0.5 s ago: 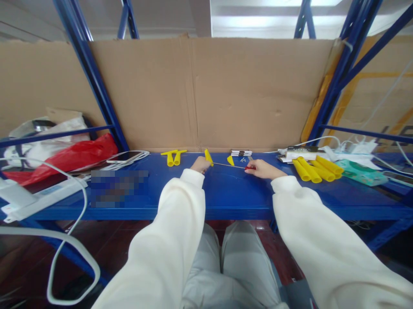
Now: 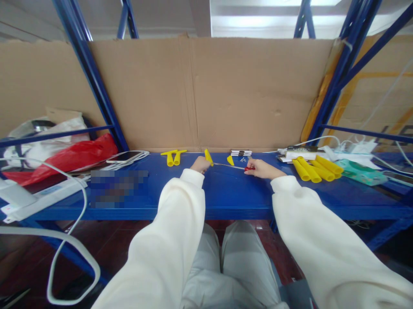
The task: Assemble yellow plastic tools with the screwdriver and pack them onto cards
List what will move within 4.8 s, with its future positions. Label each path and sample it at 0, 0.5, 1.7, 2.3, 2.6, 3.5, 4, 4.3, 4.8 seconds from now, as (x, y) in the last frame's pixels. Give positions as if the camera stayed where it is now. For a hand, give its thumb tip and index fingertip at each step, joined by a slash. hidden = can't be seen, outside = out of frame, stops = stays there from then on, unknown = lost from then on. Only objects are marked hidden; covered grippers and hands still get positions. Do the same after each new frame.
yellow T-shaped plastic tool: (208, 159) (208, 159) (217, 166) (222, 163) (225, 163) stops
red-handled screwdriver: (245, 168) (245, 169) (254, 168) (254, 169) (253, 168) (267, 169) stops
left hand: (209, 163)/(212, 165) (210, 165)/(211, 166) (214, 172)/(217, 162) (218, 167)/(225, 161) stops
right hand: (244, 172)/(248, 170) (243, 170)/(246, 173) (259, 169)/(255, 169) (257, 166)/(252, 168) (250, 164)/(245, 163) (243, 164)/(242, 163) (232, 161)/(233, 163) (228, 164)/(230, 166) (229, 165)/(229, 167)

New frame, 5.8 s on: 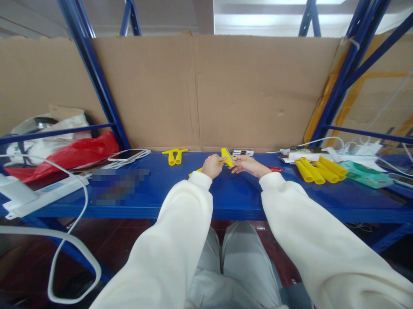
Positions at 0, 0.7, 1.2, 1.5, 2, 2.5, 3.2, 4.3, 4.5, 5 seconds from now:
yellow T-shaped plastic tool: (225, 159) (227, 158) (227, 159) (226, 158) (219, 166) (223, 169) stops
left hand: (221, 163)/(226, 158) (220, 167)/(229, 157) (220, 167)/(231, 158) (221, 166)/(229, 156) (227, 162)/(223, 148) (230, 166)/(228, 153) (230, 168)/(229, 156) stops
right hand: (230, 164)/(231, 163) (235, 159)/(237, 159) (232, 158)/(235, 160) (238, 153)/(236, 156) (250, 161)/(244, 159) (248, 161)/(243, 161) (240, 157)/(241, 159) (231, 156)/(234, 157) stops

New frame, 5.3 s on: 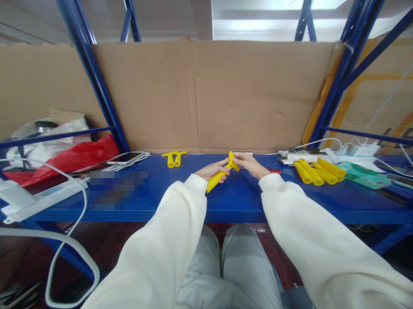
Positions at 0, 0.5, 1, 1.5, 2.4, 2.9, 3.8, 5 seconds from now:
yellow T-shaped plastic tool: (221, 173) (221, 173) (216, 171) (215, 171) stops
red-handled screwdriver: (271, 172) (271, 172) (259, 170) (257, 170) (255, 162) (255, 162) (254, 163) (253, 165)
left hand: (231, 170)/(232, 157) (231, 169)/(232, 157) (222, 165)/(219, 154) (220, 166)/(215, 155) (220, 164)/(216, 155) (221, 164)/(218, 155) (218, 166)/(214, 155) (217, 166)/(215, 155)
right hand: (229, 160)/(229, 159) (230, 158)/(229, 161) (250, 167)/(251, 166) (255, 173)/(259, 172) (252, 166)/(257, 165) (253, 166)/(257, 165) (251, 165)/(255, 168) (248, 168)/(257, 172)

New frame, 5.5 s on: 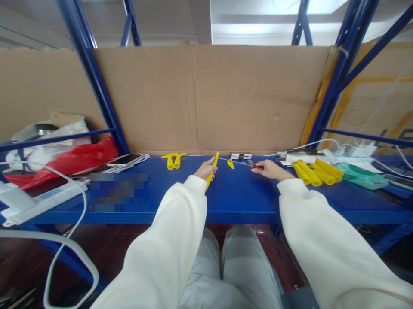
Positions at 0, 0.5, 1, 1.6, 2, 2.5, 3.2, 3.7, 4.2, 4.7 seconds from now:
right hand: (249, 170)/(255, 173) (250, 169)/(256, 172) (250, 167)/(254, 169) (251, 170)/(256, 173) (254, 169)/(256, 167) (253, 169)/(256, 166) (253, 167)/(254, 164) (251, 168)/(253, 166) (252, 167)/(253, 168) (252, 168)/(256, 169)

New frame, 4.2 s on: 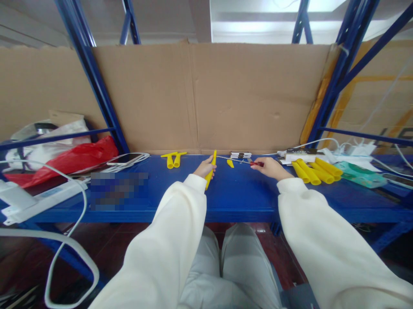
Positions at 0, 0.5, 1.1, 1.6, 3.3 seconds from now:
red-handled screwdriver: (251, 164) (251, 165) (251, 165) (251, 164) (258, 171)
right hand: (251, 166)/(253, 167) (252, 167)/(255, 168) (251, 167)/(254, 168) (251, 167)/(253, 169) (259, 173)/(258, 171)

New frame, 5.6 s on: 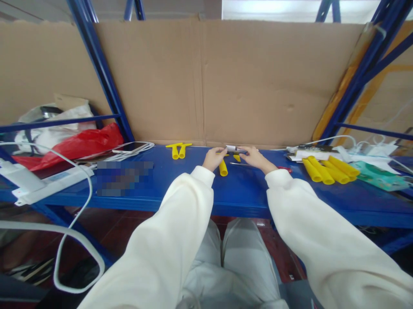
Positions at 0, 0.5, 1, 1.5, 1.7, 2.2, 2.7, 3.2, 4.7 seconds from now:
yellow T-shaped plastic tool: (223, 167) (223, 167) (222, 163) (222, 163) (223, 162) (220, 155) (212, 149) (204, 145) (236, 166)
black and white packaging card: (233, 149) (228, 143) (235, 140) (232, 144) (232, 143) (236, 137) (237, 141) (226, 149) (227, 148)
left hand: (226, 151)/(226, 150) (222, 147)/(219, 150) (224, 156)/(216, 153) (224, 166)/(221, 169) (225, 164)/(220, 168) (223, 152)/(223, 155) (212, 147)/(213, 145) (216, 145)/(214, 146) (216, 140)/(221, 143)
right hand: (238, 155)/(235, 148) (239, 148)/(235, 145) (241, 145)/(244, 151) (239, 148)/(242, 153) (240, 147)/(242, 153) (243, 142)/(244, 147) (248, 141)/(249, 147) (238, 145)/(241, 153) (238, 149)/(240, 152)

